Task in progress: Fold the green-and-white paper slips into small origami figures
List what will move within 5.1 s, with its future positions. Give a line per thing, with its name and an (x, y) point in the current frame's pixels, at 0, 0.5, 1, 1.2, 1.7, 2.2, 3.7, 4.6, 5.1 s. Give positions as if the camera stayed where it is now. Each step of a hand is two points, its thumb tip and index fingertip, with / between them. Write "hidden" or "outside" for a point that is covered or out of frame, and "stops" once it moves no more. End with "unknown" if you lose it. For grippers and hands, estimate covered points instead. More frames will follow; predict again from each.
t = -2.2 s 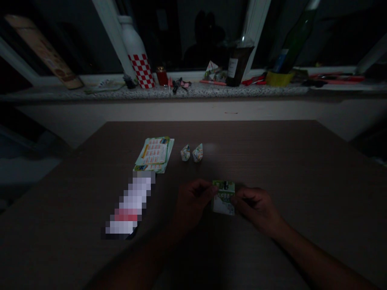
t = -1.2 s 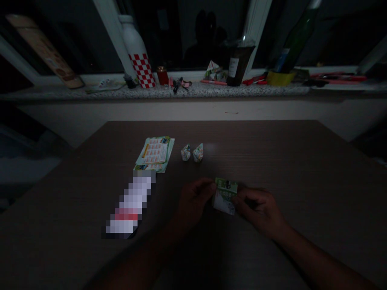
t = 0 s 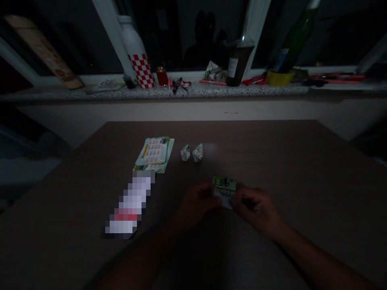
green-and-white folded paper slip: (224, 192) (223, 194) (228, 189) (228, 193) (225, 202) (226, 216) (225, 182) (227, 182) (225, 186)
left hand: (226, 201)/(225, 195) (219, 185)/(221, 189) (231, 215)/(232, 189) (225, 205)/(233, 199) (226, 199)/(227, 205) (227, 208)/(225, 209) (224, 197)/(223, 195) (205, 183)/(204, 193) (218, 197)/(217, 197)
right hand: (232, 200)/(239, 211) (230, 202)/(239, 213) (235, 192)/(239, 207) (233, 194)/(242, 210) (232, 197)/(232, 200) (230, 205)/(230, 211) (230, 198)/(235, 199) (233, 198)/(241, 205) (227, 197)/(231, 189)

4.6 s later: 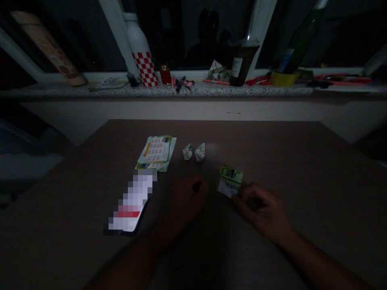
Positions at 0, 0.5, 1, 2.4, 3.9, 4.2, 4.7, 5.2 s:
green-and-white folded paper slip: (229, 182) (227, 186) (234, 184) (222, 192) stops
left hand: (207, 182)/(206, 192) (220, 197)/(219, 197) (216, 203)/(234, 191) (218, 198)/(217, 198) (214, 188)/(212, 190) stops
right hand: (236, 198)/(243, 205) (229, 197)/(233, 189) (235, 189)/(238, 171) (228, 202)/(222, 193) (227, 201)/(222, 193) (228, 201)/(222, 192) (229, 202)/(218, 190) (224, 194)/(219, 192)

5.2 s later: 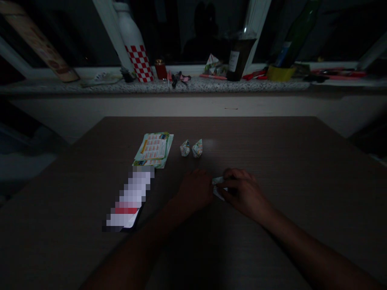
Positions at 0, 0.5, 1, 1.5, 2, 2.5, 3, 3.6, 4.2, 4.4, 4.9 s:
green-and-white folded paper slip: (218, 187) (219, 188) (219, 186) (218, 188) (217, 188) (218, 185) (222, 191) stops
left hand: (212, 185)/(210, 186) (213, 185)/(209, 186) (221, 196)/(209, 186) (210, 189)/(205, 185) (199, 187)/(202, 185) (204, 191)/(212, 189) (217, 205)/(219, 203) (217, 205)/(220, 194) (213, 197)/(215, 199) (211, 195)/(213, 197) (213, 191)/(212, 192)
right hand: (221, 189)/(217, 187) (226, 198)/(217, 187) (225, 198)/(216, 187) (226, 198)/(216, 187) (227, 197)/(216, 186) (233, 189)/(222, 179) (230, 183)/(225, 184) (226, 205)/(218, 194) (228, 200)/(219, 197) (229, 196)/(220, 196) (226, 194)/(218, 190)

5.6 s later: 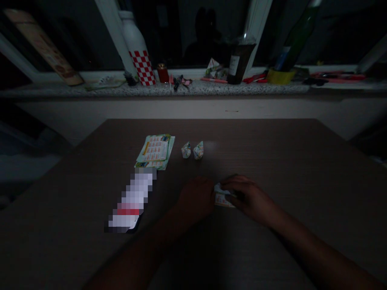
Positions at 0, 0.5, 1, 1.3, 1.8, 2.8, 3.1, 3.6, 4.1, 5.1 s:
green-and-white folded paper slip: (222, 196) (222, 195) (219, 195) (219, 196) (225, 187) (229, 183) (225, 178) (225, 180) (225, 184) (224, 185)
left hand: (214, 192)/(212, 193) (218, 196)/(209, 191) (201, 193)/(198, 192) (202, 193)/(202, 194) (212, 186)/(212, 185) (217, 184)/(218, 189) (213, 180)/(214, 184) (219, 183)/(219, 194) (220, 186)/(221, 197) (216, 181)/(215, 177)
right hand: (229, 196)/(219, 189) (232, 198)/(220, 189) (235, 198)/(221, 178) (232, 197)/(219, 182) (228, 187)/(228, 175) (235, 184)/(238, 172) (241, 180)/(242, 171) (238, 183)/(237, 172) (241, 182)/(238, 189) (243, 183)/(241, 184)

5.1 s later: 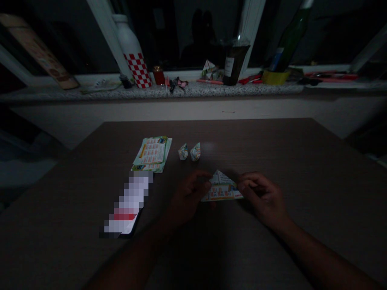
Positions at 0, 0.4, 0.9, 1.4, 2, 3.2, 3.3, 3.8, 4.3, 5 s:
green-and-white folded paper slip: (221, 187) (220, 186) (222, 188) (228, 208) (220, 198) (217, 192) (217, 191) (216, 191) (217, 194) (225, 187)
left hand: (212, 183)/(212, 179) (210, 182)/(213, 181) (212, 182)/(214, 180) (209, 200)/(221, 189) (206, 199)/(207, 199) (212, 201)/(211, 200) (213, 199)/(213, 196) (213, 194)/(213, 189) (212, 197)/(214, 190) (222, 190)/(222, 195)
right hand: (240, 184)/(238, 186) (244, 187)/(233, 184) (238, 188)/(234, 185) (227, 193)/(215, 185) (229, 199)/(224, 189) (227, 200)/(217, 201) (226, 198)/(216, 197) (223, 194)/(212, 190) (224, 194)/(224, 195) (226, 186)/(239, 185)

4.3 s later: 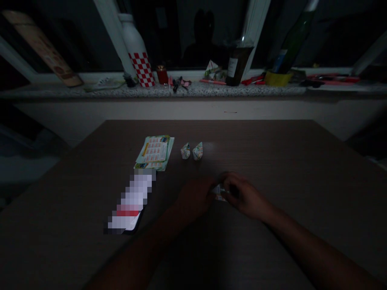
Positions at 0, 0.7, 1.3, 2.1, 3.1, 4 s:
green-and-white folded paper slip: (220, 193) (227, 186) (226, 191) (228, 187) (229, 183) (229, 189)
left hand: (214, 196)/(216, 189) (224, 189)/(224, 194) (218, 183)/(215, 190) (222, 186)/(222, 192) (229, 200)/(223, 196) (217, 189)/(218, 187)
right hand: (226, 193)/(226, 193) (229, 185)/(241, 184) (225, 191)/(229, 179) (227, 189)/(232, 180) (229, 183)/(241, 182) (231, 192)/(229, 191)

